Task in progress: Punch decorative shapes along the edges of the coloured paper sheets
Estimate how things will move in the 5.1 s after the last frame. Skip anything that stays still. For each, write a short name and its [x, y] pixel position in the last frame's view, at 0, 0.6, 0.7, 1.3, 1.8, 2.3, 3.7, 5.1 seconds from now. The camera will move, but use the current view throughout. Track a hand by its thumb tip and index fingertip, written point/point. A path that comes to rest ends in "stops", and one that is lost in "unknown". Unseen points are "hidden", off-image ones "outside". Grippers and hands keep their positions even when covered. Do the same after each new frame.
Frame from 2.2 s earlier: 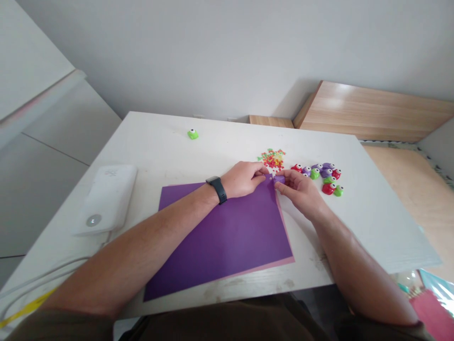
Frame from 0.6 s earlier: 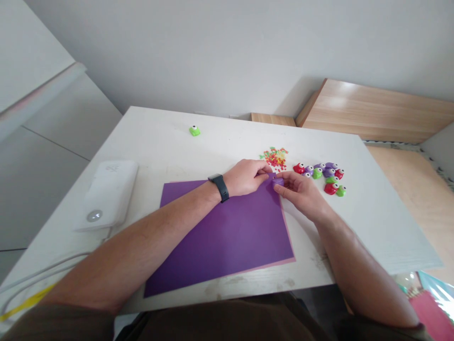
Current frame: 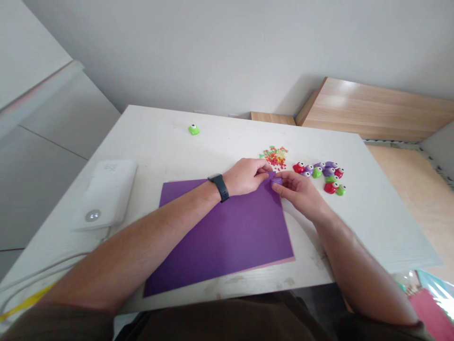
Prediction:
left hand: [268, 175]/[273, 175] [269, 176]/[273, 175] [269, 176]/[273, 175] [280, 194]/[277, 179] [279, 195]/[273, 182] [280, 194]/[274, 182] [269, 172]/[269, 175] [273, 179]/[271, 176]

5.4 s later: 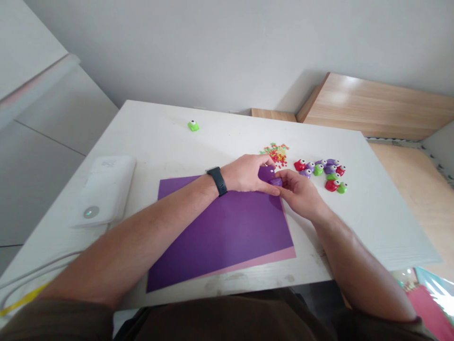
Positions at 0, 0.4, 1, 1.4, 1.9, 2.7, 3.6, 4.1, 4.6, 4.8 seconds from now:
left hand: [279, 194]/[275, 170] [279, 196]/[276, 180] [272, 175]/[272, 177] [271, 172]/[270, 175] [271, 173]/[270, 176] [278, 195]/[274, 176] [276, 194]/[274, 178] [277, 195]/[275, 177] [268, 172]/[268, 173] [267, 171]/[268, 172]

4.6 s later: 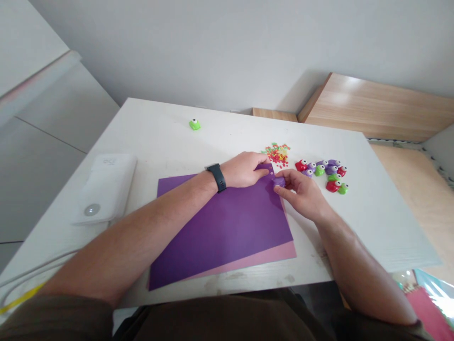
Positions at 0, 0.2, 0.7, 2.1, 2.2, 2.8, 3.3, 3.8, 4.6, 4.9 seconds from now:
left hand: [269, 172]/[270, 173] [268, 171]/[269, 172] [268, 170]/[269, 172] [269, 189]/[276, 164] [270, 193]/[278, 165] [274, 198]/[277, 172] [275, 198]/[276, 177] [275, 198]/[275, 177] [274, 196]/[274, 177] [272, 195]/[275, 175]

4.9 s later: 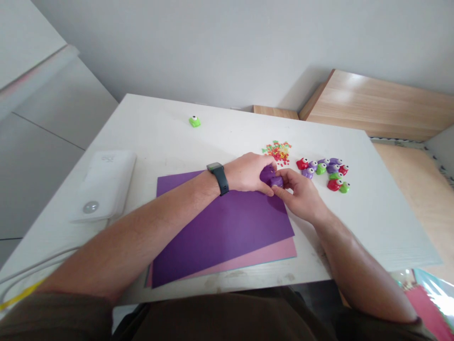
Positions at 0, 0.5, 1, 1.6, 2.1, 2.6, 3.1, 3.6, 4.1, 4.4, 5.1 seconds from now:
purple paper sheet: [220, 214] [219, 215] [214, 224] [214, 229] [210, 235] [210, 235] [208, 234] [208, 231] [207, 228] stops
purple craft punch: [277, 181] [286, 173] [288, 167] [290, 166] [288, 166] [278, 173] [283, 172] [282, 173] [278, 179] [276, 184] [274, 185]
left hand: [272, 193]/[276, 173] [265, 179]/[272, 169] [267, 181]/[269, 176] [267, 187]/[267, 178] [266, 188]/[265, 184] [266, 190]/[265, 185] [266, 182]/[264, 183] [262, 174]/[265, 173] [257, 167]/[263, 168] [256, 165]/[260, 166] [255, 163]/[259, 165]
right hand: [273, 188]/[272, 180] [281, 176]/[283, 169] [294, 166]/[288, 164] [298, 159]/[287, 166] [296, 157]/[283, 169] [279, 167]/[275, 176] [288, 163]/[283, 172] [283, 173]/[281, 168] [279, 181]/[276, 174] [276, 185]/[274, 181] [275, 186]/[272, 182]

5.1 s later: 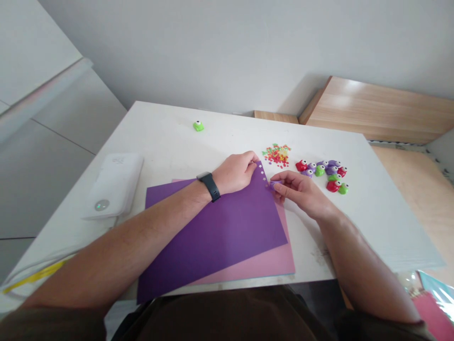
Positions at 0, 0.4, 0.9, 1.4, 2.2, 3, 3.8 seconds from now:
right hand: [274, 186]/[272, 183] [272, 188]/[270, 185] [269, 192]/[269, 186] [269, 193]/[268, 184] stops

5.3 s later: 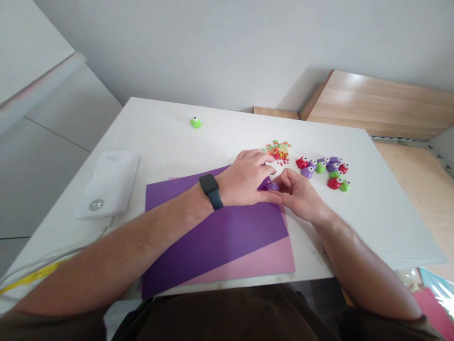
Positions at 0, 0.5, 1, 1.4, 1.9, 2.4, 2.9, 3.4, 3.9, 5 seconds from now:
purple paper sheet: [211, 220] [210, 219] [210, 219] [211, 219] [212, 217] [210, 222] [208, 226] stops
purple craft punch: [272, 187] [270, 187] [269, 187] [270, 186] [272, 183] [279, 172] [280, 165] [280, 167] [277, 170] [280, 166]
left hand: [282, 202]/[276, 176] [280, 205]/[273, 186] [282, 204]/[270, 190] [280, 206]/[269, 190] [270, 195]/[269, 163] [258, 171]/[264, 158] [259, 174]/[265, 160] [259, 175]/[264, 162] [258, 175]/[264, 162] [259, 177]/[268, 161]
right hand: [267, 194]/[290, 189] [267, 195]/[287, 191] [267, 195]/[284, 191] [269, 194]/[284, 191] [270, 189]/[288, 189] [277, 175]/[291, 177] [278, 171]/[289, 171] [281, 173]/[288, 173] [279, 177]/[284, 175] [279, 173]/[289, 167]

